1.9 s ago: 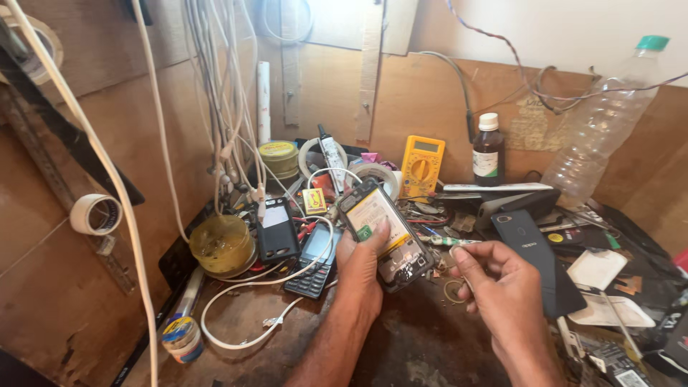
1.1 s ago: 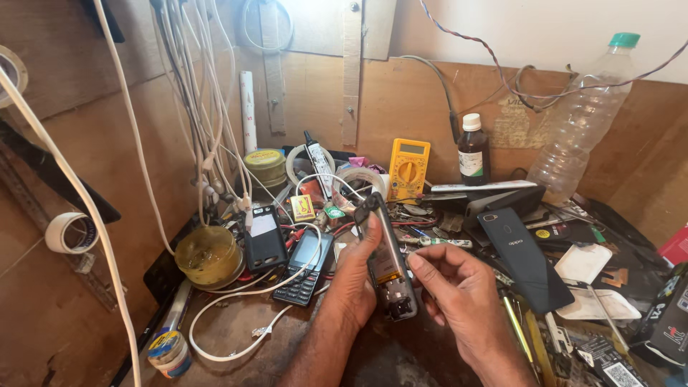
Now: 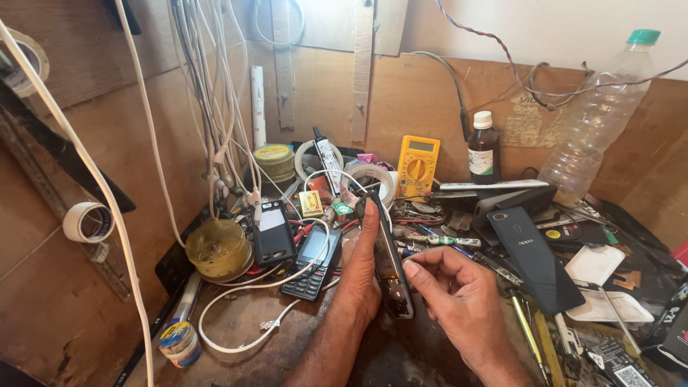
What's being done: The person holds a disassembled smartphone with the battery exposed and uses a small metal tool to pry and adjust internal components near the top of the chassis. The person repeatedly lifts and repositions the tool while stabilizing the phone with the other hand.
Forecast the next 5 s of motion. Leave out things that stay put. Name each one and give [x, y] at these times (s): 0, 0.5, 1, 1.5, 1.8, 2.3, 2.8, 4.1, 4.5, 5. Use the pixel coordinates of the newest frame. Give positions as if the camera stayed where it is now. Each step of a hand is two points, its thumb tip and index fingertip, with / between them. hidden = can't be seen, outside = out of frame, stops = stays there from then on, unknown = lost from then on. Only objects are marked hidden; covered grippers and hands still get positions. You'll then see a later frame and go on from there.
opened smartphone with exposed battery: [387, 256] [394, 256] [398, 253] [414, 263] [419, 268] [418, 270] [406, 262] [400, 256] [390, 255] [392, 259]
black phone housing frame: [390, 256] [397, 256] [400, 253] [416, 263] [421, 269] [421, 272] [409, 264] [406, 257] [408, 248] [488, 249]
left hand: [367, 205]/[396, 216] [373, 209]/[392, 217] [380, 211]/[406, 224] [410, 229]/[420, 231] [418, 233]/[423, 235] [385, 218]/[411, 228] [353, 215]/[393, 219] [355, 215]/[389, 219] [348, 214]/[387, 221] [341, 215]/[380, 218]
right hand: [410, 268]/[409, 268] [413, 256]/[411, 256] [418, 231]/[412, 235] [445, 213]/[440, 218] [453, 218]/[448, 222] [463, 238]/[470, 239] [456, 262]/[470, 249] [399, 295]/[439, 235] [405, 283]/[452, 231] [451, 276]/[514, 240]

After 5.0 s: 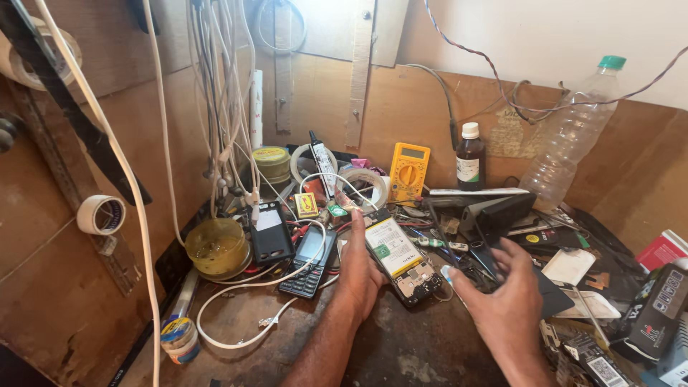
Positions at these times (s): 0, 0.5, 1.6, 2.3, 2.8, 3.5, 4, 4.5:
opened smartphone with exposed battery: [398, 256] [399, 258] [394, 242] [409, 249] [408, 293] [395, 279] [395, 267] [384, 257]
black phone housing frame: [484, 247] [517, 275] [525, 279] stops
left hand: [352, 215]/[385, 219] [354, 215]/[387, 222] [383, 228]/[378, 216] [392, 232]/[402, 225] [404, 274]/[409, 270] [390, 269]/[392, 234] [388, 257]/[393, 226] [374, 244]/[376, 218]
right hand: [452, 271]/[507, 239] [503, 303]/[567, 274] [458, 273]/[475, 260] [459, 239]/[473, 229] [458, 244]/[465, 238] [435, 252]/[439, 244] [430, 253]/[425, 242] [426, 259]/[417, 263]

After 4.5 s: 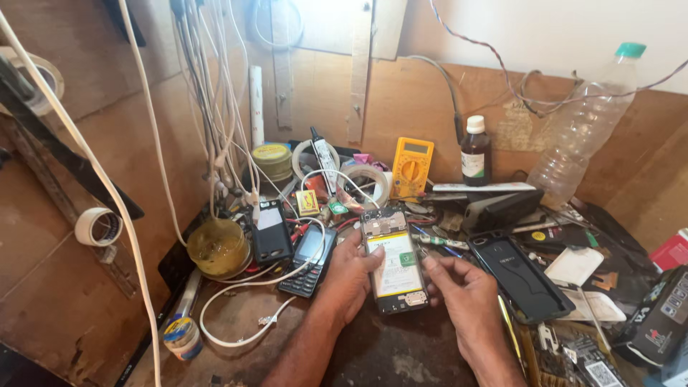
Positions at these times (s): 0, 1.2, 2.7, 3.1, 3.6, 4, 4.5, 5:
opened smartphone with exposed battery: [393, 261] [385, 258] [388, 275] [387, 282] [386, 285] [388, 284] [387, 283] [380, 294]
left hand: [384, 250]/[387, 226] [376, 245]/[380, 228] [384, 255]/[387, 233] [386, 261]/[375, 235] [386, 265]/[379, 238] [388, 263]/[386, 239] [387, 263]/[384, 236] [385, 262]/[381, 243]
right hand: [430, 264]/[423, 266] [403, 281]/[411, 261] [421, 269]/[421, 262] [428, 265]/[428, 263] [429, 237]/[428, 235] [439, 241]/[436, 239] [439, 242]/[438, 239] [449, 244]/[450, 240]

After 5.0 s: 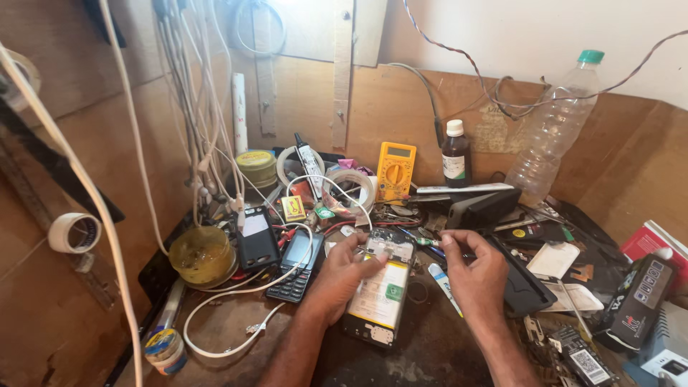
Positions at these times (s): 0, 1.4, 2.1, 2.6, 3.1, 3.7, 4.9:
opened smartphone with exposed battery: [381, 290] [374, 303] stops
gold precision screwdriver: hidden [495, 329] [492, 296] [432, 229] [436, 229] [419, 230] [417, 229]
left hand: [386, 258]/[379, 240] [381, 273]/[379, 242] [380, 272]/[374, 243] [382, 275]/[384, 244] [385, 270]/[388, 244] [384, 271]/[389, 245] [379, 271]/[383, 243]
right hand: [446, 238]/[446, 235] [494, 305]/[500, 301] [488, 294]/[505, 292] [431, 228]/[466, 192] [429, 234]/[461, 198] [409, 236]/[434, 198] [411, 238]/[438, 199]

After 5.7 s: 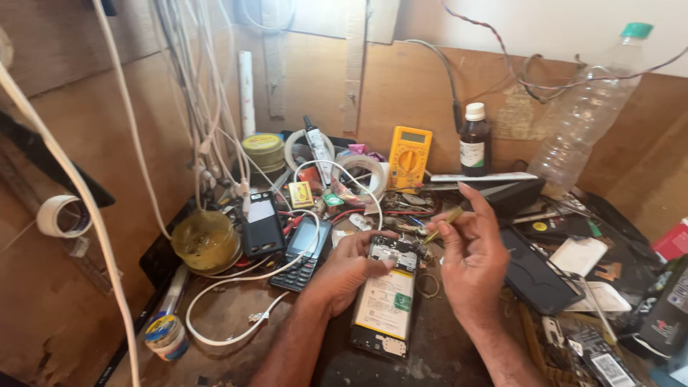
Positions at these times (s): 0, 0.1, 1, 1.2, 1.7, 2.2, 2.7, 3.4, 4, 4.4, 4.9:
gold precision screwdriver: [443, 225] [444, 222] [435, 227] [441, 229] [444, 226] [441, 233] [449, 224] [445, 248] [434, 249] [427, 248] [437, 246]
right hand: [439, 222]/[461, 186] [434, 226]/[459, 188] [424, 226]/[445, 196] [442, 224]/[456, 191] [441, 226]/[465, 193] [442, 227]/[464, 192] [444, 225]/[478, 187] [426, 249]/[431, 248] [420, 252]/[426, 249] [419, 253]/[428, 249] [427, 245]/[435, 248]

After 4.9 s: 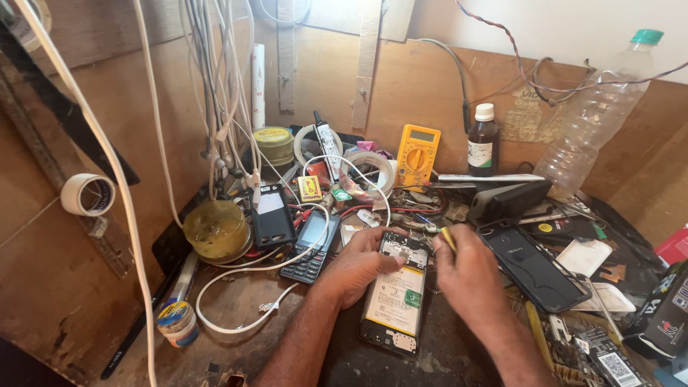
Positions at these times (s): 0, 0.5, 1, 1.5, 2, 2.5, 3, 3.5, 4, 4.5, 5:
gold precision screwdriver: [448, 241] [455, 271] [466, 272] [486, 233] [436, 199] [430, 210] [421, 211] [414, 212] stops
right hand: [438, 240]/[446, 243] [443, 278]/[454, 276] [457, 277]/[464, 273] [477, 237]/[470, 226] [433, 193]/[455, 170] [424, 208]/[454, 177] [416, 210]/[443, 176] [404, 212]/[428, 178] [392, 217]/[418, 173] [400, 214]/[420, 173] [394, 214]/[419, 173]

